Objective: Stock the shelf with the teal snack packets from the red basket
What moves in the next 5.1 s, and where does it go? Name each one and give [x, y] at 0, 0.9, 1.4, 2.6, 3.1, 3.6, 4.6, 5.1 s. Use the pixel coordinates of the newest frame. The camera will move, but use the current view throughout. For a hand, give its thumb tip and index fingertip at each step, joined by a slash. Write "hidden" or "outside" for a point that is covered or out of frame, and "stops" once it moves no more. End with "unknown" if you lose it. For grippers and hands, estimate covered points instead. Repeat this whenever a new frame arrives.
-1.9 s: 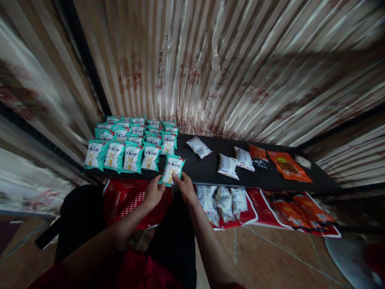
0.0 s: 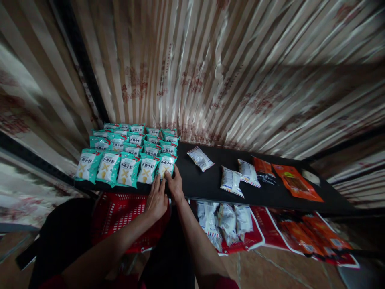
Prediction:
left hand: [163, 195]/[165, 179] [163, 196]/[167, 181] [158, 194]/[167, 183] [157, 182]/[161, 172] [105, 171]/[111, 162] [90, 170]/[91, 158] [89, 166]/[91, 154] [91, 160]/[93, 149]
right hand: [167, 171]/[172, 163] [167, 172]/[174, 164] [175, 164]/[177, 159] [178, 159]/[182, 154] [135, 147]/[132, 142] [92, 150]/[93, 146] [90, 143]/[91, 141] [100, 140]/[101, 138]

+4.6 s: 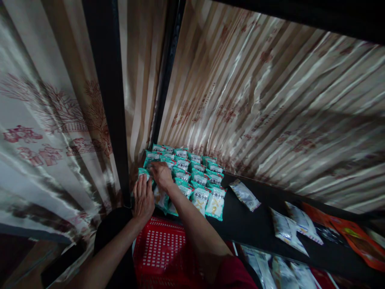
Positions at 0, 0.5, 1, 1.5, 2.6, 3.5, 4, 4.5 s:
left hand: [150, 192]/[152, 179] [152, 185]/[154, 174] [151, 185]/[154, 174] [153, 185]/[155, 175] [153, 185]/[155, 174] [153, 185]/[156, 173] [154, 187]/[154, 174] [161, 216]/[168, 206]
right hand: [152, 168]/[150, 165] [157, 164]/[156, 161] [155, 161]/[155, 160] [159, 153]/[158, 154] [168, 148]/[166, 147] [165, 147]/[164, 147] [172, 160]/[170, 159] [166, 177]/[165, 177]

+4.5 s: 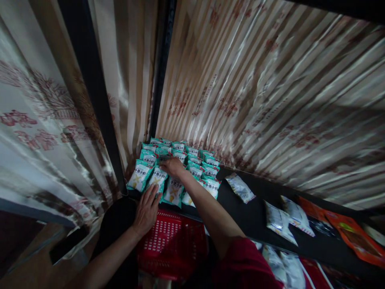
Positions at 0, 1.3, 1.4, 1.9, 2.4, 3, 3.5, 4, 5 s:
right hand: [161, 168]/[161, 168] [167, 160]/[168, 159] [168, 158]/[170, 155] [166, 157]/[167, 156] [171, 150]/[171, 149] [169, 150]/[170, 149] [167, 149]/[169, 148] [169, 142]/[170, 139] [173, 141]/[172, 138]

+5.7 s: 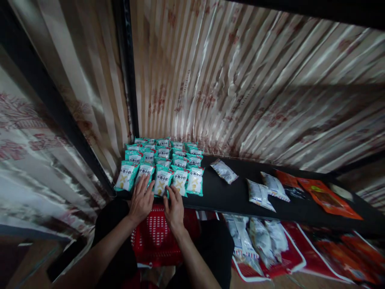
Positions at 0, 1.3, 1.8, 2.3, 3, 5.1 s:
left hand: [151, 193]/[156, 182] [161, 157]/[166, 157] [161, 156]/[162, 159] [160, 155]/[160, 159] [162, 146]/[166, 148] [160, 144]/[165, 145]
right hand: [166, 197]/[166, 187] [175, 159]/[172, 161] [170, 157]/[168, 160] [167, 158]/[166, 160] [171, 146]/[170, 148] [173, 137]/[175, 142]

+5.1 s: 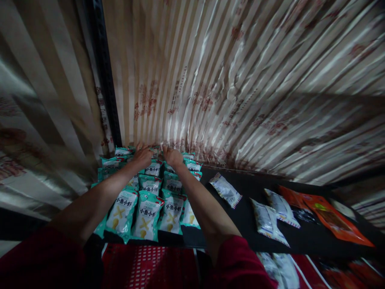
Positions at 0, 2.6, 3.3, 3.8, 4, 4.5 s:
left hand: [147, 157]/[154, 157] [164, 161]/[167, 164] [164, 163]/[165, 165] [163, 165]/[163, 166] [163, 165]/[163, 166] [167, 165]/[168, 165]

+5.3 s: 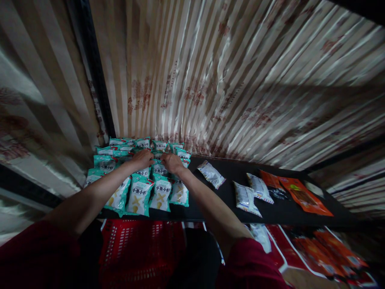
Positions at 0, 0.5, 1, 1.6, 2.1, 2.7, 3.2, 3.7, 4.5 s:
left hand: [154, 162]/[151, 163] [154, 163]/[154, 161] [156, 184]/[162, 181] [149, 213]/[159, 206] [159, 211]/[165, 204] [159, 213]/[168, 204] [164, 216]/[172, 205] [173, 214]/[182, 205] [175, 207]/[182, 199]
right hand: [163, 162]/[161, 161] [166, 174]/[166, 173] [166, 179]/[164, 179] [164, 178]/[162, 176] [164, 177]/[161, 170] [184, 196]/[186, 187] [186, 197]/[189, 187] [198, 182]/[190, 175] [198, 176]/[187, 172]

